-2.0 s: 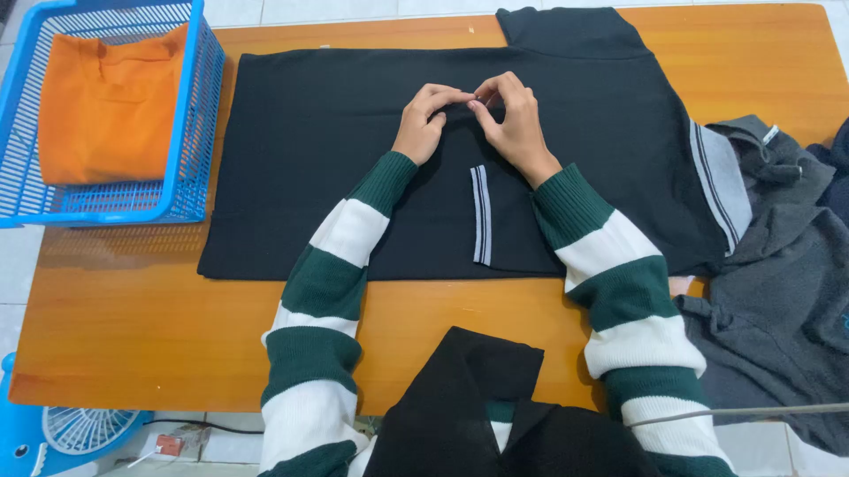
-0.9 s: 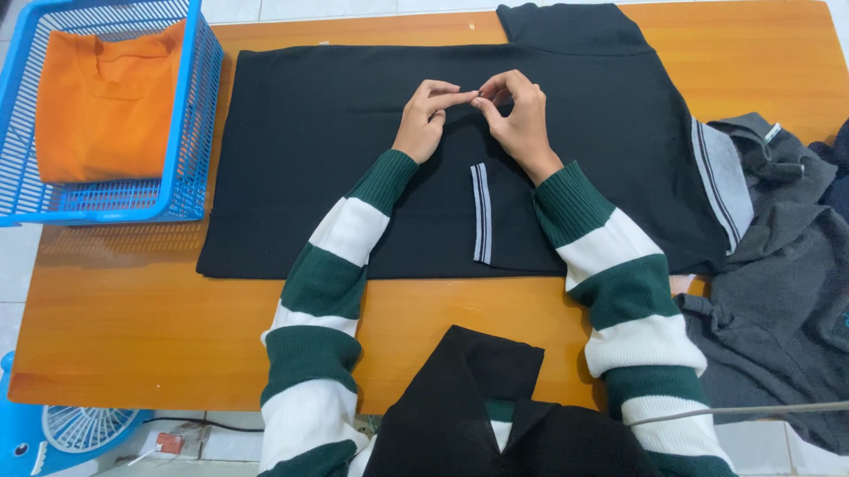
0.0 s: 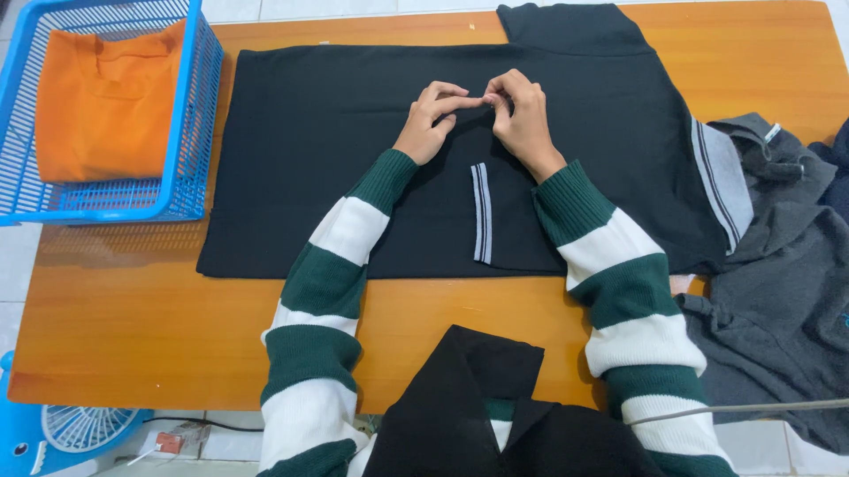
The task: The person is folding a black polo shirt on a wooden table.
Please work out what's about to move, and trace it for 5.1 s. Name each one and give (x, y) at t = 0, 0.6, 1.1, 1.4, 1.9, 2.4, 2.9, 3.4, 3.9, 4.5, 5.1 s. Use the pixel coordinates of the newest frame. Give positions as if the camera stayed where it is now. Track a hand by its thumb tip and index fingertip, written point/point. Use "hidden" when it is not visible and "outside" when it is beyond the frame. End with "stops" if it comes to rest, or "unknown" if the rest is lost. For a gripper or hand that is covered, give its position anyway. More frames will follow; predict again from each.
left hand: (452, 117)/(477, 103) (455, 124)/(478, 109) (460, 129)/(480, 100) (467, 133)/(479, 90) (471, 134)/(478, 98) (469, 135)/(478, 99) (467, 134)/(482, 98) (469, 135)/(483, 100) (320, 79)/(301, 46) (306, 73)/(286, 46) (381, 105)/(366, 66)
right hand: (492, 92)/(492, 97) (493, 101)/(494, 104) (488, 92)/(495, 95) (486, 88)/(491, 70) (483, 91)/(491, 83) (482, 93)/(494, 83) (483, 95)/(494, 86) (483, 97)/(495, 84) (537, 79)/(555, 35) (597, 77)/(619, 44) (445, 119)/(458, 69)

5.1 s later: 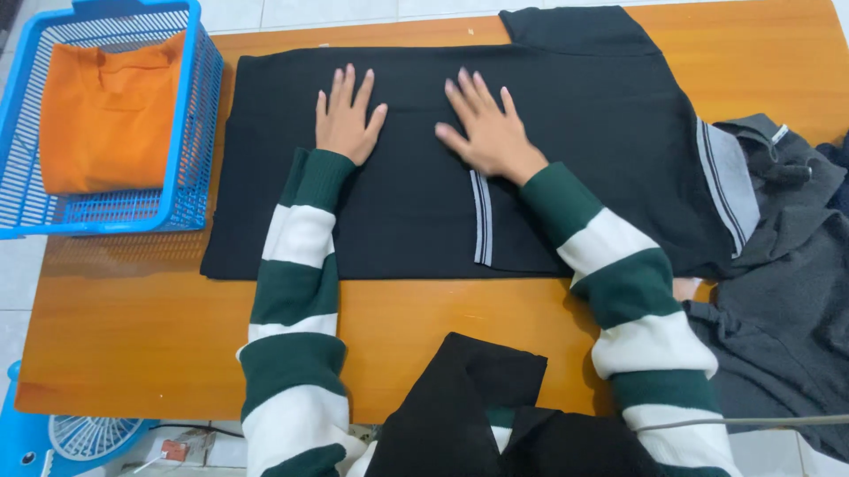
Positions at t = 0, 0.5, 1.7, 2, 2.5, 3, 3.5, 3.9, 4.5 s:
black polo shirt: (467, 164) (467, 164) (463, 165) (460, 183) (462, 186) (459, 186) (460, 185) (463, 189) (463, 215)
left hand: (383, 108)/(367, 71) (299, 104)/(275, 75) (324, 108)/(304, 79) (318, 126)/(298, 95) (307, 112)/(289, 87) (310, 92)/(292, 64) (265, 90)/(265, 77) (244, 122)/(240, 117) (244, 200)/(264, 173)
right hand: (445, 121)/(458, 73) (597, 96)/(615, 61) (586, 102)/(604, 65) (589, 121)/(606, 84) (603, 72)/(620, 47) (575, 46)/outside (625, 11)/(633, 17) (695, 29)/(708, 40) (674, 213)/(674, 204)

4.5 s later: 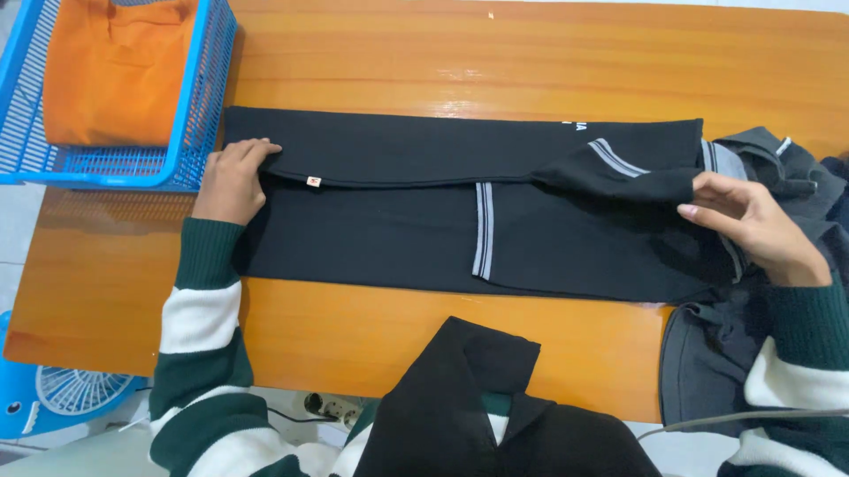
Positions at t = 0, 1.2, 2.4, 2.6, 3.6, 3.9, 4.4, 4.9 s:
black polo shirt: (471, 203) (471, 207) (454, 207) (453, 207) (438, 210) stops
left hand: (251, 172)/(273, 146) (558, 169)/(568, 92) (615, 214)/(625, 187) (626, 243)/(624, 223) (576, 313)/(589, 266) (567, 311)/(579, 246) (569, 308)/(587, 257) (565, 306)/(583, 259)
right hand: (684, 213)/(685, 205) (661, 201)/(652, 183) (671, 207)/(628, 178) (663, 206)/(622, 177) (650, 211)/(612, 170) (649, 211)/(612, 169) (648, 208)/(611, 167) (658, 196)/(628, 156)

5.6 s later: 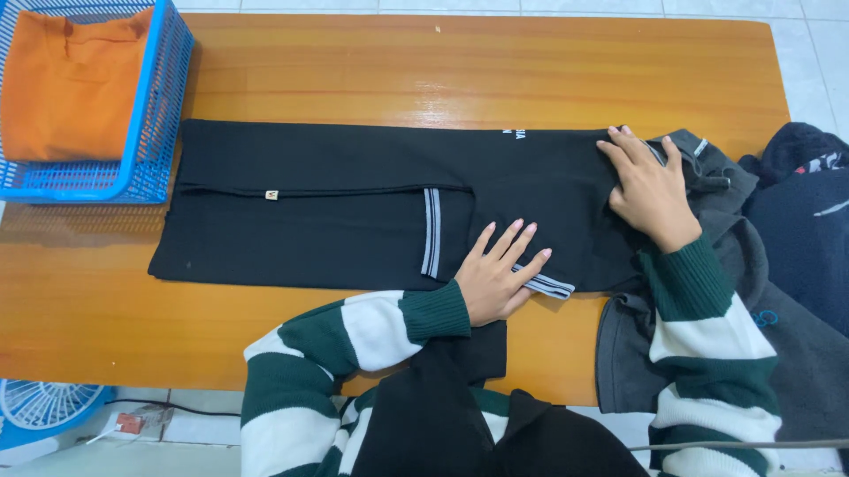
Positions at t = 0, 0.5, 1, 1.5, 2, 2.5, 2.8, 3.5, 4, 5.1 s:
black polo shirt: (417, 209) (422, 205) (431, 202) (443, 205) (442, 197) (438, 198) (437, 198) (437, 196) (434, 196) (440, 203)
left hand: (530, 293)/(548, 253) (475, 167)/(479, 189) (450, 158)/(448, 138) (467, 162)/(442, 113) (499, 290)/(523, 243) (482, 278)/(492, 261) (464, 277)/(481, 260) (467, 274)/(481, 253) (470, 271)/(483, 252) (499, 212)/(515, 190)
right hand: (622, 184)/(604, 144) (628, 137)/(629, 127) (610, 142)/(618, 115) (632, 230)/(639, 231) (666, 262)/(662, 256) (730, 290)/(725, 279) (651, 284)/(648, 270) (654, 268)/(663, 253) (601, 283)/(632, 253) (623, 112)/(628, 90)

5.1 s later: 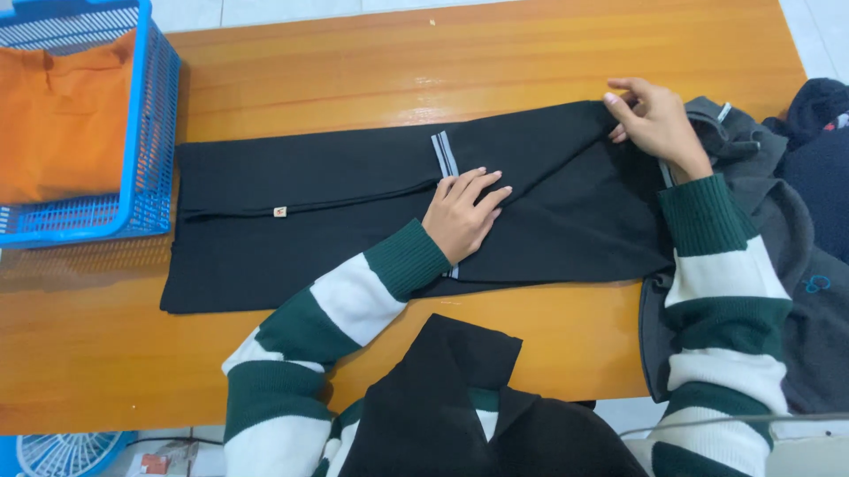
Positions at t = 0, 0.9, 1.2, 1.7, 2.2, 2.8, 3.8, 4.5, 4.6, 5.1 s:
left hand: (493, 212)/(506, 189) (474, 203)/(488, 179) (494, 219)/(499, 173) (495, 220)/(497, 174) (494, 217)/(497, 172) (349, 164)/(313, 128) (309, 163)/(281, 128) (404, 198)/(374, 146) (404, 198)/(385, 151) (340, 182)/(323, 144)
right hand: (610, 99)/(614, 77) (611, 114)/(629, 112) (605, 114)/(621, 96) (508, 175)/(497, 136) (508, 173)/(496, 135) (507, 175)/(496, 138) (518, 156)/(511, 113) (512, 175)/(510, 127) (513, 175)/(511, 127) (489, 185)/(491, 117)

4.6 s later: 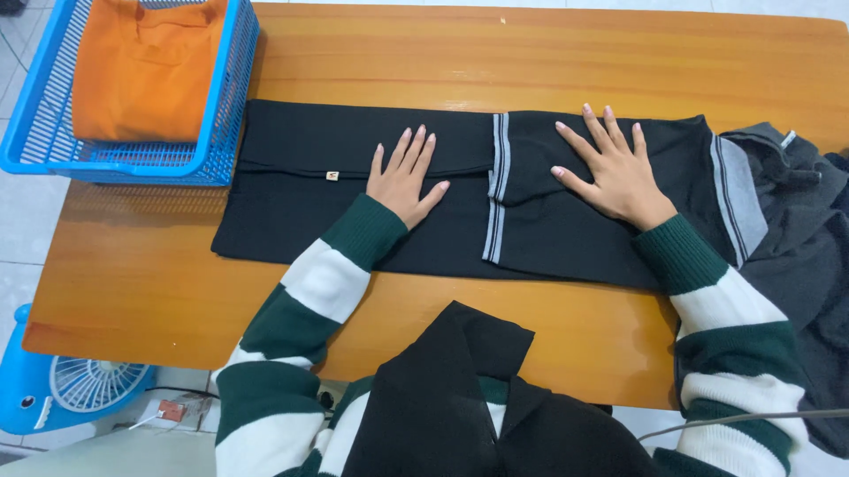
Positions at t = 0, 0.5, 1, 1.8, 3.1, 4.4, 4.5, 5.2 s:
left hand: (444, 186)/(431, 138) (383, 163)/(372, 124) (385, 163)/(375, 124) (431, 184)/(403, 127) (435, 197)/(427, 151) (326, 135)/(276, 95) (295, 140)/(248, 113) (263, 172)/(235, 159)
right hand: (557, 176)/(561, 128) (535, 180)/(546, 113) (512, 214)/(506, 160) (506, 218)/(497, 166) (508, 217)/(500, 166) (507, 222)/(492, 177) stops

